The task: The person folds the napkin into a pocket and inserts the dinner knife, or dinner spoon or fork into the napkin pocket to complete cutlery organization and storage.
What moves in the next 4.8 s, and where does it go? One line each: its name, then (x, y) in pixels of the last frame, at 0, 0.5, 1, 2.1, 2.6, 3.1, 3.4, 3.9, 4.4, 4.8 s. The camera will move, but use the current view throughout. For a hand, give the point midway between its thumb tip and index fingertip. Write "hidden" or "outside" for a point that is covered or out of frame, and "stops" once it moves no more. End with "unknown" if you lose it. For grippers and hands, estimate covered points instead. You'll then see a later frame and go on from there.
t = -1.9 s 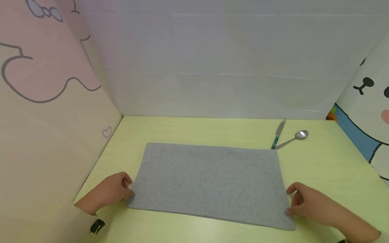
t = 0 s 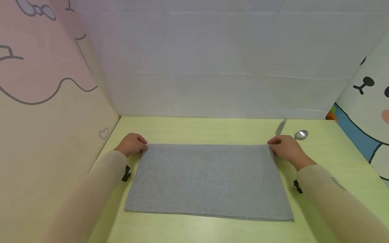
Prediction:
left hand: (146, 147) (145, 145) (139, 160) (123, 202) (136, 182) (215, 163) (247, 156) (272, 146) (267, 146) (267, 149)
right hand: (268, 145) (269, 146) (274, 166) (291, 209) (286, 206) (276, 212) (281, 211) (287, 211) stops

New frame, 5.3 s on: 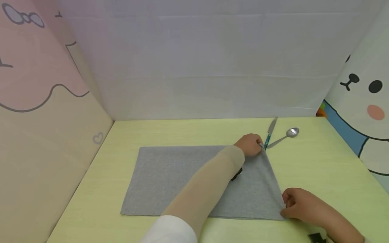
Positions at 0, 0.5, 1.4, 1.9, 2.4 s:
grey cloth napkin: (203, 180) (207, 180) (199, 179) (189, 178) hidden
left hand: (260, 147) (263, 146) (229, 139) (202, 138) unknown
right hand: (281, 207) (290, 212) (242, 204) (202, 202) unknown

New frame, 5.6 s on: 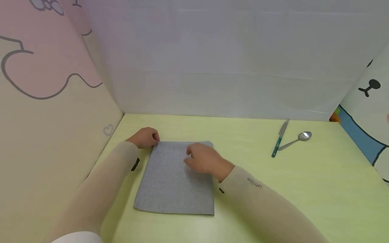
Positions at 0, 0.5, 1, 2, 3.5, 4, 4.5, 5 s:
grey cloth napkin: (179, 176) (179, 176) (180, 176) (180, 176) (185, 179) (197, 178) (210, 177) (214, 180)
left hand: (157, 143) (156, 143) (156, 143) (166, 150) (155, 149) (156, 164) (165, 186) (174, 203)
right hand: (186, 159) (210, 145) (207, 144) (209, 175) (227, 214) (244, 187) (248, 161) (242, 154)

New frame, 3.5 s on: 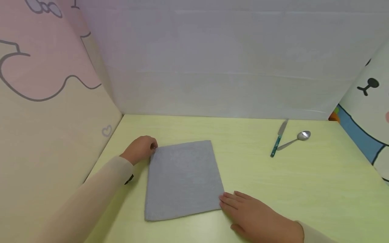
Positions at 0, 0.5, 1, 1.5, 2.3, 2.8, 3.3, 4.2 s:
grey cloth napkin: (184, 180) (195, 179) (208, 178) (213, 180) (212, 172) stops
left hand: (154, 150) (155, 165) (164, 187) (172, 204) (172, 203) (171, 204) (172, 203) (206, 208)
right hand: (225, 214) (243, 187) (247, 161) (241, 154) (235, 153) (235, 152) (242, 178) (248, 205)

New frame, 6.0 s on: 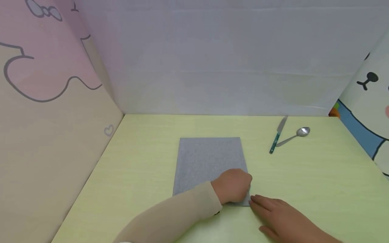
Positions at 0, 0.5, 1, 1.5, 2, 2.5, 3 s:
left hand: (243, 189) (236, 181) (215, 155) (194, 141) (184, 138) (181, 139) unknown
right hand: (253, 215) (247, 217) stops

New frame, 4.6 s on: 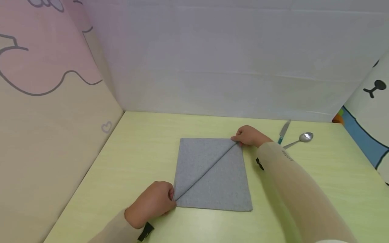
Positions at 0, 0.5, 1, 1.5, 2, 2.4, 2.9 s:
left hand: (170, 205) (169, 197) stops

